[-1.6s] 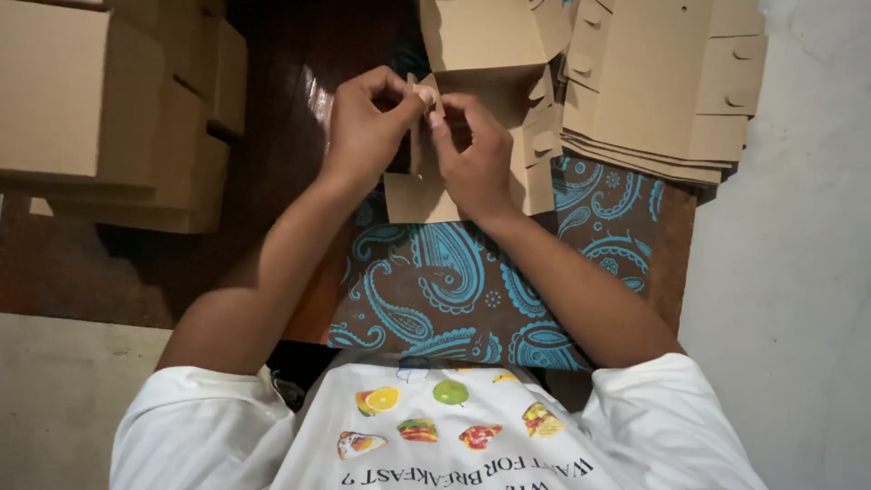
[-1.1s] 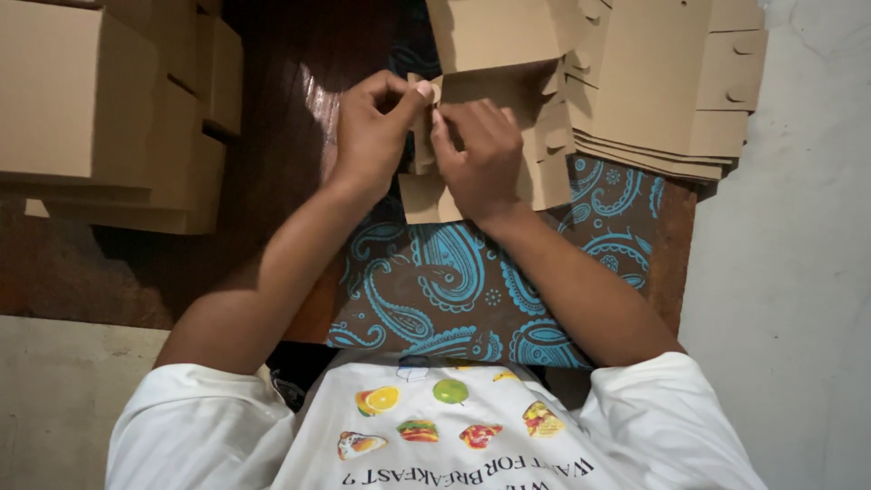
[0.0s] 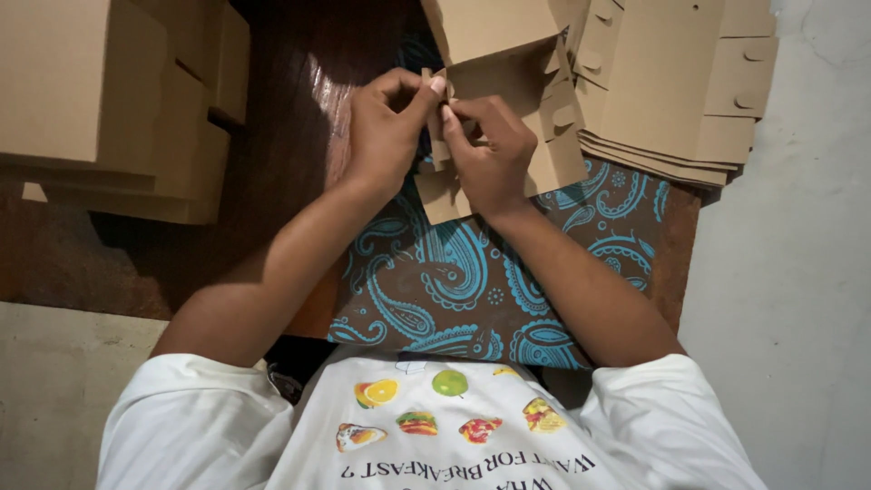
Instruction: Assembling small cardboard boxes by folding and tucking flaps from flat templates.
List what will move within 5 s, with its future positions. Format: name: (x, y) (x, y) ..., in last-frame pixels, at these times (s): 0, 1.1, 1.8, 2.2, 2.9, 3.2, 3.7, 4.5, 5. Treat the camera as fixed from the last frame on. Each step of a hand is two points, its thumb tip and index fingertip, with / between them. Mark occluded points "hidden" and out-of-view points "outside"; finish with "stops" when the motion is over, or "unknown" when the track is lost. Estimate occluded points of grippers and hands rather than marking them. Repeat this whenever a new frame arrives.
brown cardboard box with hinged lid: (504, 75) (501, 85) (502, 86) (501, 85) (506, 82) (509, 81) (510, 80) (501, 83) (481, 84)
left hand: (440, 81)/(436, 100) (433, 78)/(431, 90) (432, 74)/(434, 81) (437, 74)/(440, 78) (430, 72)/(438, 78) (437, 85)/(446, 76) (440, 83)/(446, 67) (432, 85)/(435, 79) (522, 210)/(503, 180)
right hand: (448, 109)/(448, 112) (438, 114)/(448, 71) (445, 117)/(456, 69) (443, 119)/(447, 65) (446, 121)/(441, 78) (448, 122)/(443, 76) (449, 128)/(469, 65) (438, 151)/(433, 102) (531, 146)/(537, 110)

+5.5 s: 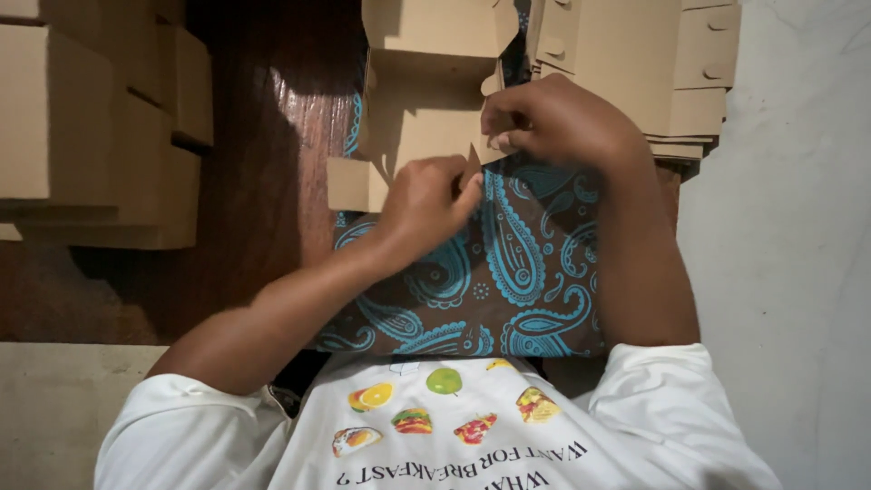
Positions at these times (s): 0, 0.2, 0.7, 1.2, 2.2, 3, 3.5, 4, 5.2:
brown cardboard box with hinged lid: (430, 84) (432, 76) (424, 59) (459, 49) (463, 45) (456, 49) (452, 45) (441, 47) (448, 64)
left hand: (476, 178)/(451, 198) (487, 168)/(445, 163) (483, 172)/(488, 158) (503, 141)/(503, 132) (495, 131)/(496, 124) (497, 134)/(510, 98) (497, 136)/(499, 140) (498, 149)/(478, 158) (387, 103)/(378, 118)
right hand: (501, 145)/(492, 138) (486, 142)/(475, 130) (488, 126)/(484, 98) (512, 131)/(517, 120) (521, 125)/(532, 112) (507, 125)/(520, 121) (502, 125)/(503, 129) (520, 146)/(497, 134) (484, 141)/(512, 144)

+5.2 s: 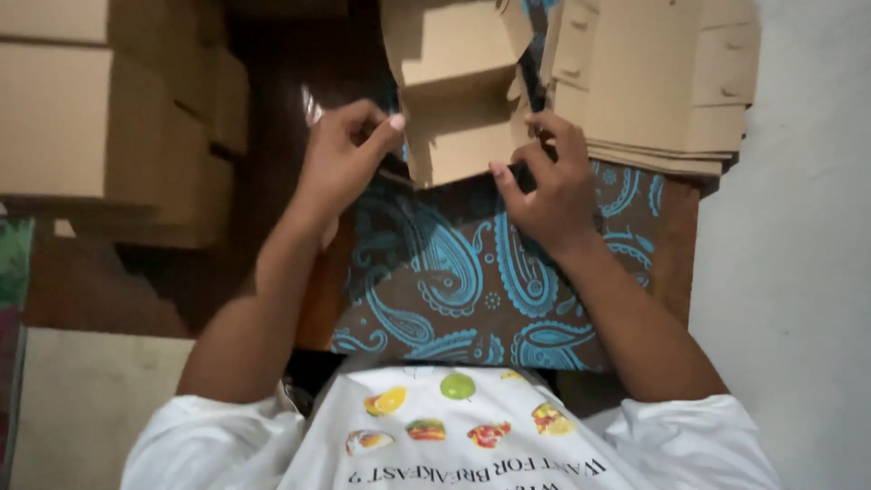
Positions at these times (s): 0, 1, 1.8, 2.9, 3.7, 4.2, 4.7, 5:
brown cardboard box with hinged lid: (460, 87) (464, 94) (469, 84) (473, 84) (476, 83) (477, 83) (471, 92) (463, 94)
left hand: (403, 124)/(395, 137) (408, 168)/(396, 167) (418, 148)/(419, 154) (415, 147)/(422, 159) (423, 158)/(421, 163) (428, 159)/(429, 157) (417, 159)/(398, 182) (410, 161)/(388, 183)
right hand: (494, 159)/(522, 161) (443, 206)/(435, 210) (435, 166)/(424, 145) (429, 168)/(427, 144) (434, 170)/(435, 147) (439, 171)/(428, 140) (438, 163)/(447, 145) (505, 90)/(520, 90)

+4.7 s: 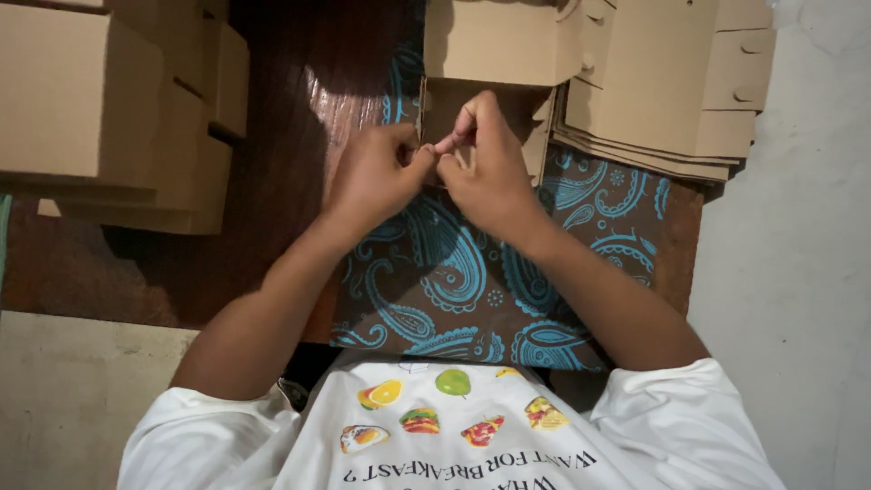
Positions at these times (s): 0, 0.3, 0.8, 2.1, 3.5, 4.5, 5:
brown cardboard box with hinged lid: (490, 82) (478, 83) (485, 97) (505, 126) (486, 123) (474, 120) (475, 108)
left hand: (427, 149)/(406, 172) (419, 150)/(395, 172) (420, 142)/(399, 163) (437, 169)/(430, 126) (406, 143)/(415, 126) (404, 140)/(405, 131) (421, 138)/(417, 92)
right hand: (451, 154)/(462, 136) (529, 82)/(547, 83) (563, 55)/(578, 33) (592, 134)/(573, 89) (569, 167)/(542, 143) (511, 195)/(529, 157) (517, 164)/(529, 147)

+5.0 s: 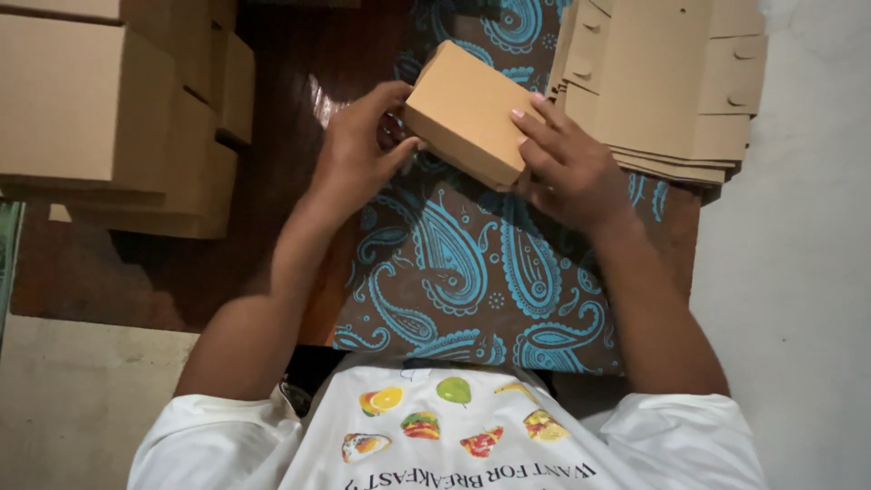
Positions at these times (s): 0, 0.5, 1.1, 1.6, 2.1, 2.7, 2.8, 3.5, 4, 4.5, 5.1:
brown cardboard box with hinged lid: (474, 114) (468, 111) (468, 105) (474, 108) (470, 110) (472, 105) (471, 108) (471, 105) (471, 102) stops
left hand: (421, 143)/(417, 99) (406, 131)/(416, 66) (410, 122)/(412, 78) (408, 128)/(404, 57) (403, 126)/(409, 81) (419, 143)/(410, 71) (422, 147)/(411, 65) (422, 121)/(415, 102) (405, 114)/(399, 113) (410, 116)/(408, 54) (421, 119)/(414, 93)
right hand: (515, 168)/(527, 151) (520, 174)/(497, 152) (518, 164)/(480, 158) (517, 161)/(491, 144) (516, 178)/(485, 156) (502, 172)/(491, 147) (504, 172)/(497, 146) (506, 162)/(517, 121) (510, 178)/(502, 142) (487, 182)/(482, 146) (508, 159)/(508, 112)

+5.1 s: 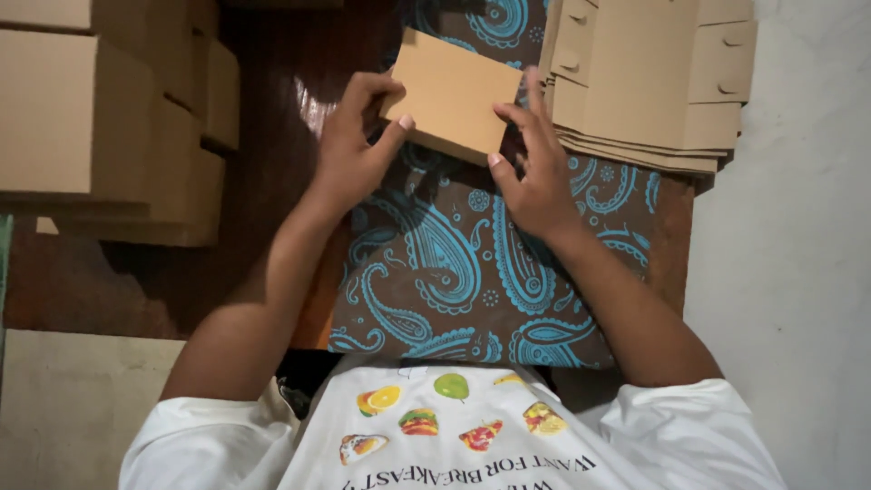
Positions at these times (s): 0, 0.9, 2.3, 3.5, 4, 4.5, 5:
brown cardboard box with hinged lid: (453, 95) outside outside outside stops
flat cardboard box template: (645, 63) (645, 63) (645, 63) (645, 63) (645, 63) (694, 38) (694, 22)
left hand: (407, 118)/(398, 92) (371, 97)/(366, 66) (321, 21)/(325, 16) (349, 50)/(345, 42) (352, 59)/(345, 39) stops
right hand: (496, 155)/(494, 108) outside outside (589, 163)/(591, 82) (567, 139)/(582, 78) (575, 133)/(584, 90) (689, 71)/(677, 84)

